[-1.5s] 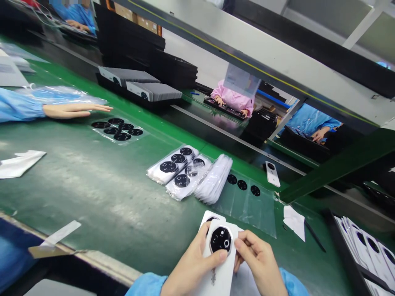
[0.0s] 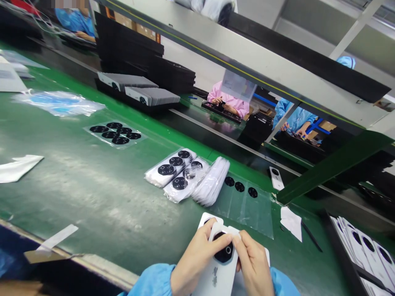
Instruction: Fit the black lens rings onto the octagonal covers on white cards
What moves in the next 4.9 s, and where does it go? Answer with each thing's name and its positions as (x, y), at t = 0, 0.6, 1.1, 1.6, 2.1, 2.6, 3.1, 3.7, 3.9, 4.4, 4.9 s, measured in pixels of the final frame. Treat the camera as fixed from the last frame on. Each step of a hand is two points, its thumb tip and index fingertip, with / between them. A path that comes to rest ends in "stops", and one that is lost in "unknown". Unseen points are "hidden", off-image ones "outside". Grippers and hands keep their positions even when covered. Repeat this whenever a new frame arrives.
white card with octagonal cover: (218, 268) (216, 266) (260, 212) (241, 156) (244, 162) stops
white card with octagonal cover: hidden hidden (233, 264) (235, 254) (237, 259) (238, 258) stops
black lens ring: (252, 192) (252, 192) (252, 192) (252, 192) (252, 192) (254, 191) (254, 191) (255, 190) (255, 191) (259, 189) (265, 203)
left hand: (236, 234)/(224, 236) (228, 224)/(223, 233) (215, 211)/(217, 208) (238, 277)/(237, 227) (224, 273)/(240, 218) (235, 263)/(231, 214) (232, 260)/(228, 213) (230, 260)/(230, 214) (233, 259)/(231, 213) (233, 258)/(233, 215) (234, 257)/(233, 218)
right hand: (235, 237)/(237, 258) (235, 228)/(237, 250) (271, 222)/(269, 224) (244, 160)/(243, 161) (251, 173)/(250, 172) (251, 188)/(251, 185) (252, 189)/(253, 186) (254, 190)/(254, 188) (254, 191)/(254, 188) (256, 189)/(257, 188) (264, 216)/(263, 204)

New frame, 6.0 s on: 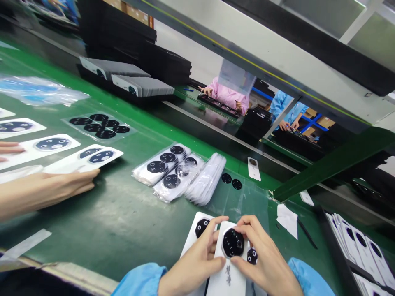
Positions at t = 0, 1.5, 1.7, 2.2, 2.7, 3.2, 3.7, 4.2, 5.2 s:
white card with octagonal cover: (229, 266) (223, 267) (223, 268) (221, 266) (224, 266) (227, 267) (227, 268) (232, 278) (256, 205)
black lens ring: (233, 243) (229, 245) (228, 245) (225, 242) (227, 240) (230, 242) (232, 245) (235, 254) (257, 181)
left hand: (223, 267)/(228, 220) (224, 234)/(226, 224) (224, 234)/(227, 225) (221, 232)/(223, 223) (231, 244)/(222, 222) (236, 251)/(225, 224) (232, 252)/(228, 224) (238, 232)/(227, 244) (210, 211)/(211, 218)
right hand: (239, 256)/(234, 237) (231, 256)/(231, 236) (230, 253)/(230, 235) (248, 256)/(240, 235) (250, 261)/(240, 239) (246, 240)/(239, 239) (239, 249)/(239, 239) (242, 239)/(249, 251) (257, 220)/(256, 222)

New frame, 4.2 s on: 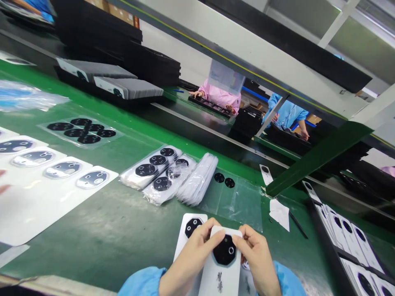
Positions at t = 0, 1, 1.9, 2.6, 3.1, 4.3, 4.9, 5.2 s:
white card with octagonal cover: (221, 272) (244, 200) (222, 157) stops
white card with octagonal cover: (185, 246) (185, 246) (198, 256) (210, 256) stops
black lens ring: (224, 249) (241, 177) (230, 156) stops
black lens ring: (230, 183) (230, 183) (230, 183) (229, 182) (229, 183) (237, 220) stops
left hand: (228, 229)/(219, 241) (200, 211)/(202, 217) (189, 263)/(208, 210) (211, 259)/(210, 210) (209, 259)/(210, 210) (214, 255)/(214, 214) (215, 253)/(214, 214) (215, 251)/(215, 213)
right hand: (233, 235)/(241, 247) (247, 216)/(247, 217) (231, 170)/(232, 168) (227, 181)/(229, 177) (228, 185)/(229, 180) (240, 233)/(238, 215) stops

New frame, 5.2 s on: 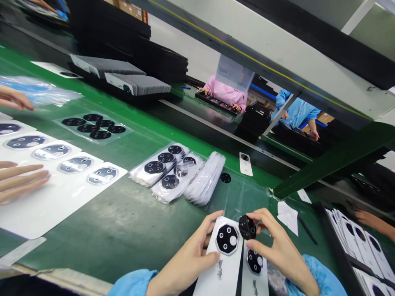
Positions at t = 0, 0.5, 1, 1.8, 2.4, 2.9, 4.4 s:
white card with octagonal cover: (221, 262) (215, 275) (216, 277) (216, 275) (224, 260) stops
black lens ring: (248, 228) (249, 233) (250, 236) (251, 234) (231, 238) (228, 237) (228, 236)
left hand: (225, 255)/(224, 214) (224, 270)/(233, 225) (224, 272)/(234, 226) (225, 268)/(233, 224) (224, 255)/(224, 213) stops
right hand: (250, 239)/(246, 220) (253, 245)/(248, 226) (253, 248)/(249, 228) (253, 244)/(249, 225) (240, 253)/(235, 231) (235, 249)/(229, 229) (237, 248)/(228, 229)

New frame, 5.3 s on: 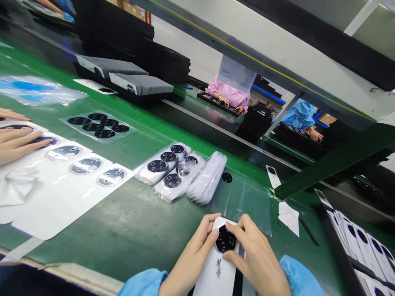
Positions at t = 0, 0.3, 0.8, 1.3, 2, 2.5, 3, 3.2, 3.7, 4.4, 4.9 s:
left hand: (220, 226)/(222, 217) (217, 226)/(219, 219) (215, 225)/(217, 219) (216, 231)/(219, 220) (215, 228)/(217, 219) (214, 229)/(218, 219) (214, 229)/(216, 219) (214, 228)/(216, 218) (213, 226)/(216, 218) (212, 223)/(215, 215) (211, 222)/(216, 214)

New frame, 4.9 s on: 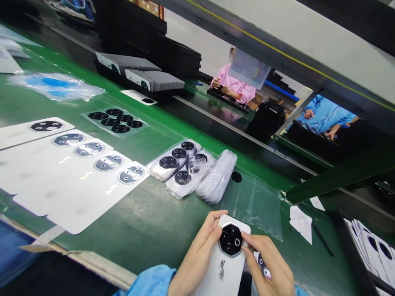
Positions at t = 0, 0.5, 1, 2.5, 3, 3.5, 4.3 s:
white card with octagonal cover: (223, 262) (223, 257) (197, 228) (173, 198) (173, 200) (186, 187) (191, 176)
black lens ring: (230, 239) (230, 234) (204, 206) (188, 185) (188, 186) (189, 173) (184, 165)
left hand: (222, 223)/(226, 214) (222, 218)/(225, 210) (196, 193)/(201, 185) (188, 172)/(195, 171) (187, 172)/(195, 172) (185, 164)/(188, 164) (176, 163)/(174, 164)
right hand: (248, 249)/(241, 239) (247, 240)/(242, 232) (224, 209)/(217, 204) unknown

